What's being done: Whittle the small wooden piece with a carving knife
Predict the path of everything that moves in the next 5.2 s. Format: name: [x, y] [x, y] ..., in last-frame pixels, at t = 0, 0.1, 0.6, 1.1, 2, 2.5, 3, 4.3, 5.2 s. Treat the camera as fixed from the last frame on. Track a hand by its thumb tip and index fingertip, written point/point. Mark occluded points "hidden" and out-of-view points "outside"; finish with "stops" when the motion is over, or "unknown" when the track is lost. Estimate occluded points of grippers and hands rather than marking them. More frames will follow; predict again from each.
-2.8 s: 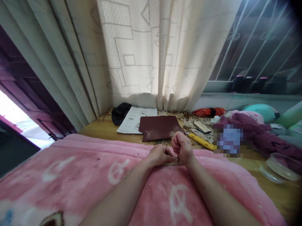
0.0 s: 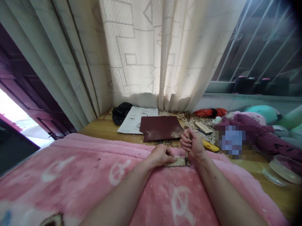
wooden-handled carving knife: [187, 154] [187, 154] [184, 154] [184, 155] [183, 156] [182, 158] [182, 158] [185, 156] [185, 154]
right hand: [189, 127]/[189, 137] [194, 127]/[192, 136] [197, 128]/[193, 137] [196, 128]/[192, 137] [196, 131]/[191, 139] [191, 130]/[187, 138] [190, 129]/[186, 138] [187, 129]/[187, 138] [198, 128]/[193, 138]

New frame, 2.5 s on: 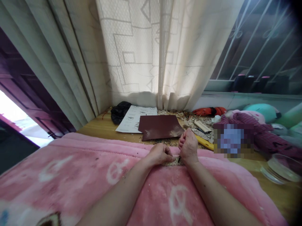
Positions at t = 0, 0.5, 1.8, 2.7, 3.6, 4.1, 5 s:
right hand: [189, 128]/[185, 137] [188, 128]/[185, 137] [185, 128]/[185, 137] [196, 127]/[191, 137] [183, 130]/[185, 141] [196, 132]/[194, 142] [195, 132]/[193, 140]

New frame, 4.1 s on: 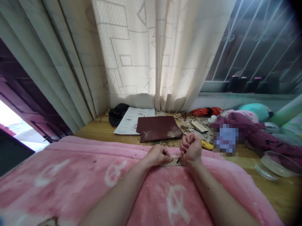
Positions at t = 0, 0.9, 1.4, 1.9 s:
right hand: [192, 133]/[190, 142] [192, 133]/[190, 140] [186, 131]/[184, 140] [191, 138]/[189, 145]

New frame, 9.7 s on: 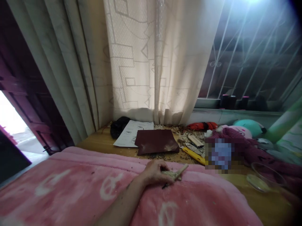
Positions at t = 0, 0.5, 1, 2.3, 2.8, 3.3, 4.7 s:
wooden-handled carving knife: [177, 175] [177, 176] [173, 179] [185, 168] [179, 170] [177, 170] [179, 167]
left hand: [173, 184]/[169, 173] [174, 184]/[170, 173] [173, 183]/[169, 173] [166, 171]/[166, 173] [167, 175]/[166, 174] [168, 175]/[167, 175] [169, 183]/[170, 172]

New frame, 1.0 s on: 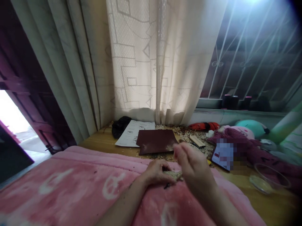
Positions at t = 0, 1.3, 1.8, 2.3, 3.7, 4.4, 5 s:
wooden-handled carving knife: [176, 180] [187, 168] [181, 170] [179, 170] [181, 167] stops
left hand: [176, 183]/[171, 173] [168, 171]/[168, 173] [169, 175]/[168, 174] [171, 175]/[169, 175] [171, 183]/[172, 172] stops
right hand: [185, 142]/[182, 141] [203, 146]/[200, 148] [187, 151]/[184, 150] [185, 144]/[181, 152] [193, 145]/[188, 150] [191, 147]/[188, 152] [191, 148]/[189, 151]

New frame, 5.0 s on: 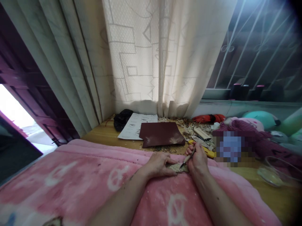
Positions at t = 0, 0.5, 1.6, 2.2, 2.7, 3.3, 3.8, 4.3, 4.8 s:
right hand: [197, 141]/[194, 143] [195, 140]/[196, 146] [196, 143]/[194, 146] [199, 140]/[195, 144] [201, 140]/[195, 145] [199, 140]/[192, 147] [194, 139]/[190, 146] [201, 139]/[191, 146] [197, 139]/[189, 148]

